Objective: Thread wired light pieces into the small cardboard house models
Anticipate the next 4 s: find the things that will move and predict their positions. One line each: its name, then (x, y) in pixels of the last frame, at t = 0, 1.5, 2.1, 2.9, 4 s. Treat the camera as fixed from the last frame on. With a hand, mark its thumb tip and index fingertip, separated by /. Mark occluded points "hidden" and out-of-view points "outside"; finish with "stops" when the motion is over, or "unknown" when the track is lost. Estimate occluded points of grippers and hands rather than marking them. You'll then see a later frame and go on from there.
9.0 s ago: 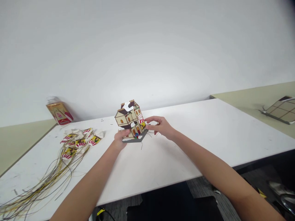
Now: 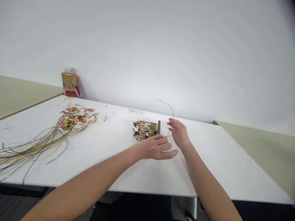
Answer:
left hand: (169, 149)/(176, 152) (156, 126)/(159, 125) (151, 120)/(156, 120) (145, 120)/(147, 123) (142, 122)/(145, 125)
right hand: (173, 120)/(171, 122) (158, 130)/(157, 130) (161, 128)/(161, 124) (162, 125)/(162, 125) (160, 129)/(158, 127)

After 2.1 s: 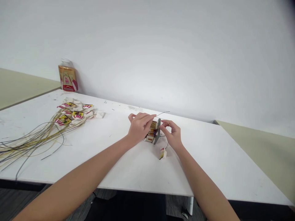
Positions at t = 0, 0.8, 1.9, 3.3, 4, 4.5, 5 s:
left hand: (151, 118)/(156, 118) (144, 117)/(146, 121) (142, 120)/(145, 123) (147, 123)/(151, 124) stops
right hand: (161, 126)/(161, 122) (162, 123)/(162, 123) (160, 127)/(158, 125) (158, 129)/(157, 129) (158, 129)/(158, 127) (159, 128)/(157, 128) (162, 125)/(161, 126)

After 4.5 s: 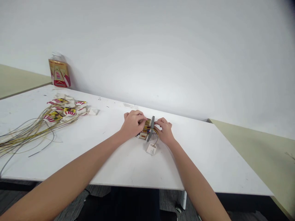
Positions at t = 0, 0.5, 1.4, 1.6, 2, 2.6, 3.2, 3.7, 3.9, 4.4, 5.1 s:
left hand: (143, 120)/(147, 122) (144, 120)/(147, 121) (152, 123)/(153, 126) (151, 123)/(152, 126) (150, 123)/(149, 127) (150, 122)/(149, 126) (150, 124)/(148, 128) (149, 124)/(148, 129) (149, 125)/(148, 129) (149, 124)/(149, 128) (149, 122)/(149, 125)

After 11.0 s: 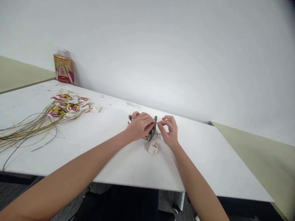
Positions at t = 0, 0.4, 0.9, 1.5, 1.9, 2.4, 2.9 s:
wired light piece, white with red and yellow print: (153, 149) (153, 148) (153, 148) (162, 133) (153, 120) (154, 121) (155, 119)
left hand: (153, 123)/(154, 125) (154, 123)/(154, 125) (151, 139)/(157, 141) (159, 127)/(155, 130) (149, 115)/(149, 120) (149, 117)/(149, 122) (152, 123)/(153, 118)
right hand: (160, 124)/(158, 125) (160, 124)/(159, 125) (176, 117)/(175, 120) (182, 117)/(180, 119) (169, 120)/(169, 122) (159, 126)/(160, 123) (161, 123)/(159, 121)

